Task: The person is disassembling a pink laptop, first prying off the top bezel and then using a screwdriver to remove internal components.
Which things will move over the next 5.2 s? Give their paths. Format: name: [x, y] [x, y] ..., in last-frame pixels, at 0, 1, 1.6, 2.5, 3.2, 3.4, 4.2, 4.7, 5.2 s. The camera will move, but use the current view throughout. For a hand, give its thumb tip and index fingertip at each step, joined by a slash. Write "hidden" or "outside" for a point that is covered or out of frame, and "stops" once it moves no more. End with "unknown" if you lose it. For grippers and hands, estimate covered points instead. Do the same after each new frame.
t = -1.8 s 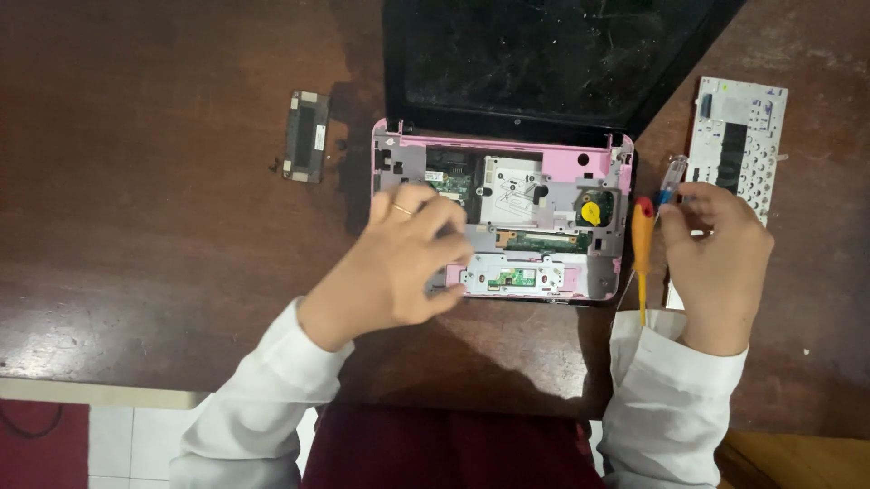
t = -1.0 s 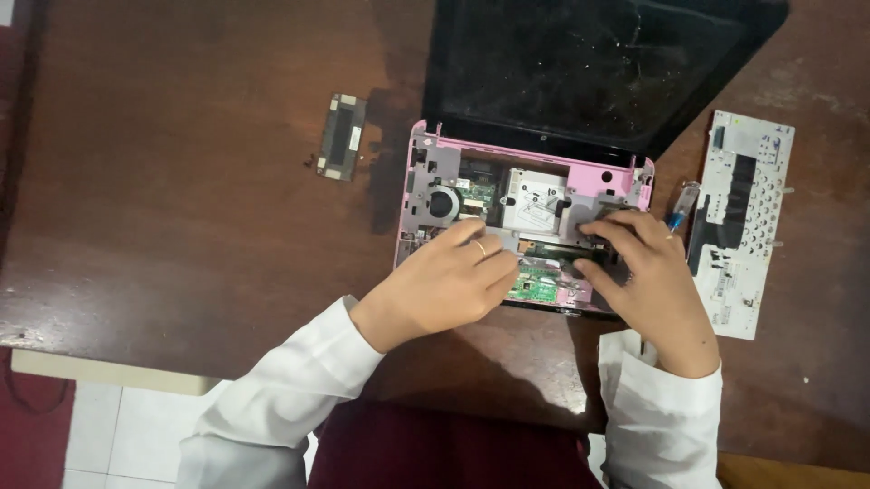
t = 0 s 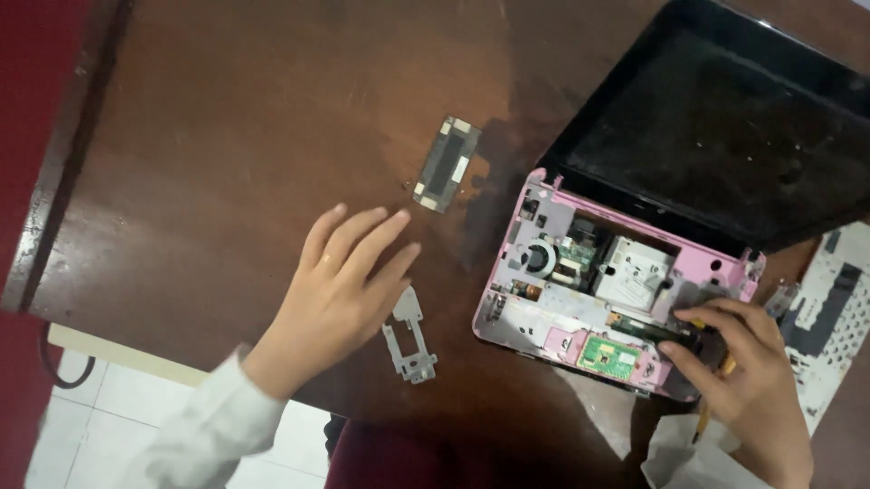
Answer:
silver metal bracket: [408, 336] [408, 336] [408, 336] [408, 336] [408, 336] [396, 339] [476, 252] [496, 186] [499, 201]
left hand: [406, 271]/[410, 251] [481, 166]/[482, 180] [492, 174]/[473, 189] [413, 169]/[408, 178] [421, 355]/[411, 312] [412, 378]/[407, 353] [452, 291]/[466, 280] [473, 226]/[500, 222] [480, 305]/[490, 290]
right hand: [670, 349]/[680, 315] [673, 351]/[677, 323] [677, 347]/[682, 321] [678, 344]/[683, 322] [680, 353]/[679, 319] [677, 356]/[677, 318] [671, 358]/[673, 323] [636, 385]/[665, 314] [613, 384]/[658, 302]

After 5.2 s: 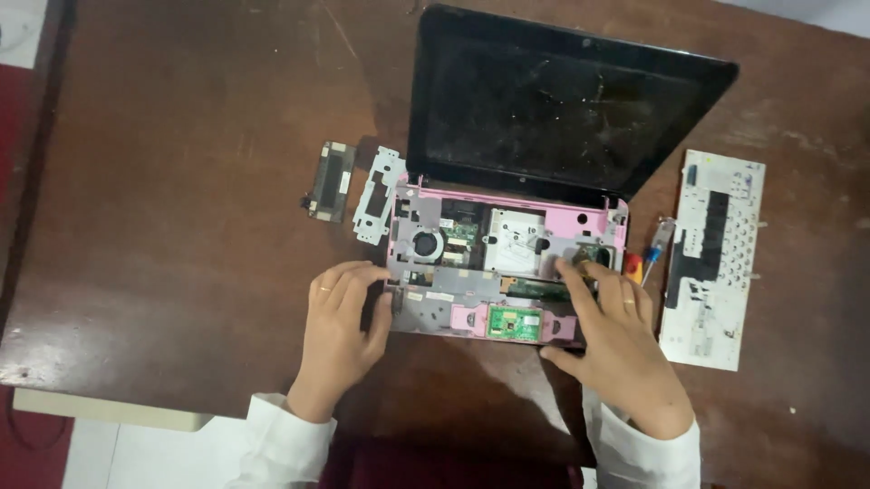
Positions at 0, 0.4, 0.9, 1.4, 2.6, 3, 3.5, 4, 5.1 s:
pink laptop top bezel: [506, 266] [505, 269] [582, 296] [829, 327] [817, 289] [823, 284] stops
orange screwdriver with red cap: [633, 274] [633, 274] [633, 274] [633, 274] [633, 274] [633, 274] [641, 301] [669, 288] [664, 310]
left hand: [384, 295]/[389, 279] [394, 305]/[384, 281] [433, 343]/[440, 298] [496, 301]/[497, 265] [478, 272]/[488, 255] [487, 288]/[492, 258] [521, 316]/[537, 297] [575, 335]/[573, 285] [568, 321]/[575, 280]
right hand: [542, 350]/[558, 264] [544, 356]/[549, 274] [612, 415]/[662, 332] [756, 421]/[858, 394] [784, 363]/[817, 353] [626, 304]/[643, 276] [624, 295]/[655, 279] [655, 277]/[716, 275] [613, 294]/[701, 323]

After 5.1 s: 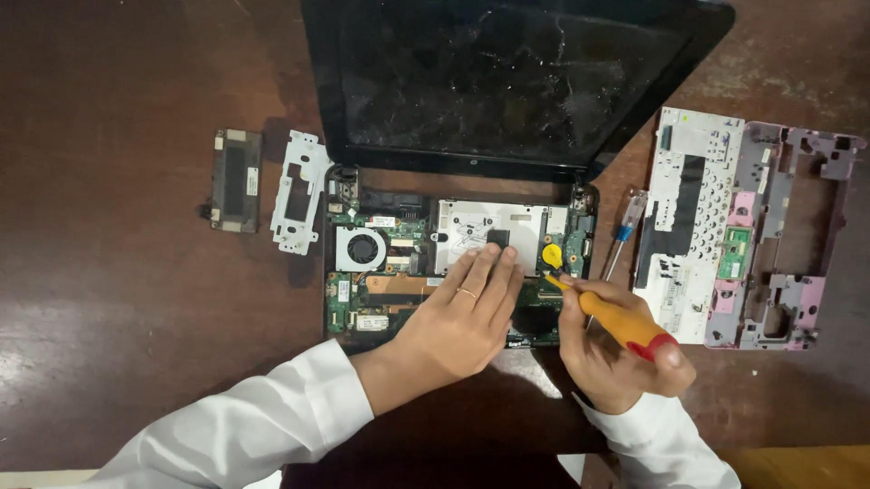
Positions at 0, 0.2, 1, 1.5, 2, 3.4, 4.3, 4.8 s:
orange screwdriver with red cap: [617, 321] [612, 324] [594, 312] [601, 315] [593, 326] [622, 332] [637, 316] [620, 318]
left hand: [517, 317]/[523, 270] [512, 316]/[523, 271] [510, 312]/[520, 271] [508, 314]/[520, 271] [510, 326]/[524, 277] [508, 334]/[523, 284] [512, 317]/[520, 276] [537, 296]/[533, 271]
right hand: [563, 290]/[658, 345] [563, 295]/[651, 349] [548, 309]/[629, 347] [587, 317]/[631, 343] [592, 343]/[604, 342] [614, 338]/[643, 320] [649, 336]/[685, 321] [626, 331]/[647, 317]

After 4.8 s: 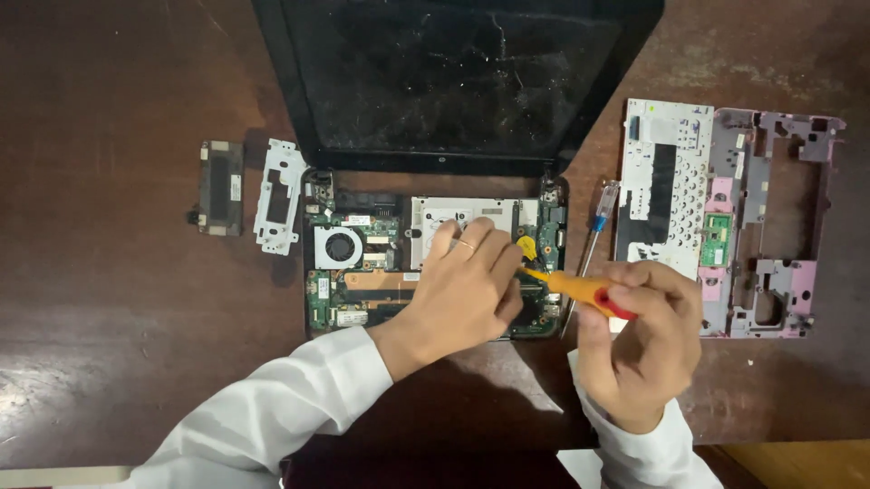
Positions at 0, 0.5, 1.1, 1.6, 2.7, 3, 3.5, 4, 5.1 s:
orange screwdriver with red cap: [585, 289] [597, 284] [571, 310] [576, 304] [586, 295] [597, 309] [606, 323] [583, 337] [610, 240]
left hand: [518, 281]/[514, 258] [502, 281]/[515, 252] [503, 278]/[512, 260] [504, 276]/[510, 258] [507, 276]/[513, 260] [510, 273]/[513, 262] [494, 266]/[516, 252] [253, 267]/[253, 263] [289, 300]/[279, 265]
right hand: [595, 304]/[614, 290] [621, 304]/[640, 266] [589, 351]/[585, 332] [588, 347]/[601, 321] [597, 312]/[614, 292] [640, 329]/[625, 355] [649, 376]/[630, 376] [601, 376]/[602, 368] [596, 238]/[664, 229]

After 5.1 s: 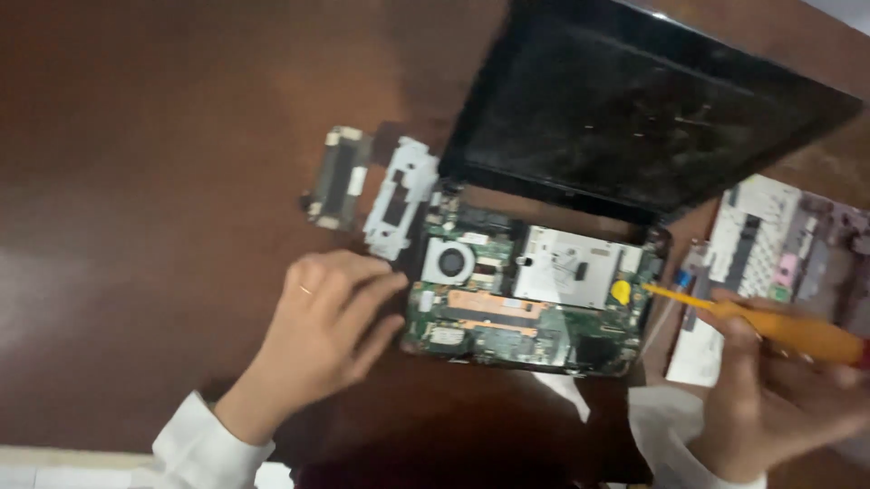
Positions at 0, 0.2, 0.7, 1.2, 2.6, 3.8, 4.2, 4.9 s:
orange screwdriver with red cap: [768, 325] [765, 299] [755, 291] [746, 296] [759, 295] [777, 279] [770, 277] [726, 288]
left hand: [399, 315]/[400, 278] [485, 368]/[498, 325] [510, 351]/[534, 307] [514, 350]/[535, 307] [550, 327]/[557, 290] [603, 334]/[620, 279] stops
right hand: [737, 314]/[854, 336] [730, 279]/[846, 307] [719, 277]/[825, 298] [719, 276]/[816, 308] [788, 307]/[770, 290] [803, 287]/[803, 261] [785, 283]/[794, 242] [709, 252]/[747, 298]

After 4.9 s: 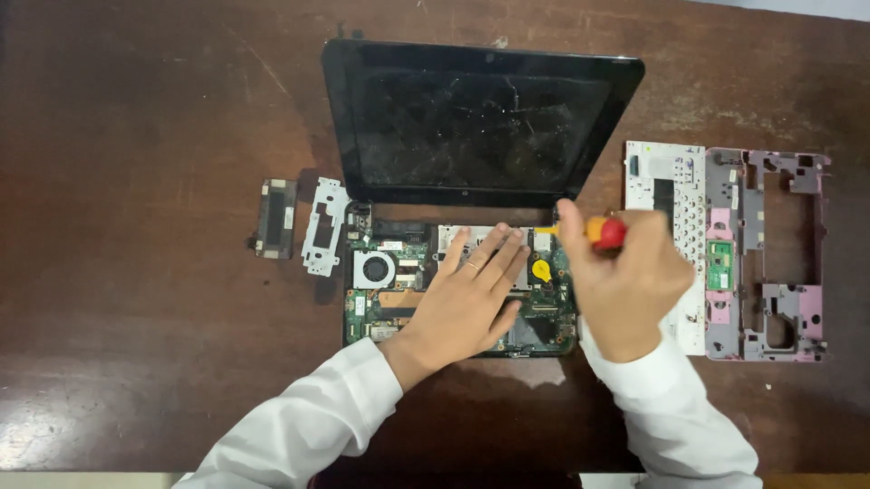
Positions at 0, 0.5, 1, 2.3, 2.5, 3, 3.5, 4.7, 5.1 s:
orange screwdriver with red cap: [593, 231] [592, 228] [593, 234] [583, 212] [591, 210] [598, 214] [589, 206] [583, 215] [584, 219]
left hand: [523, 303]/[526, 250] [525, 308]/[529, 254] [524, 308]/[528, 254] [527, 306]/[531, 253] [528, 307]/[531, 253] [524, 284]/[530, 244] [529, 247]/[527, 217] [532, 249]/[526, 218] [534, 252]/[526, 220]
right hand: [566, 203]/[615, 236] [591, 235]/[608, 219] [576, 231]/[570, 202] [578, 218]/[585, 185] [607, 215]/[599, 182] [635, 223]/[601, 188] [611, 210]/[596, 168] [594, 209]/[609, 185] [588, 213]/[604, 194]

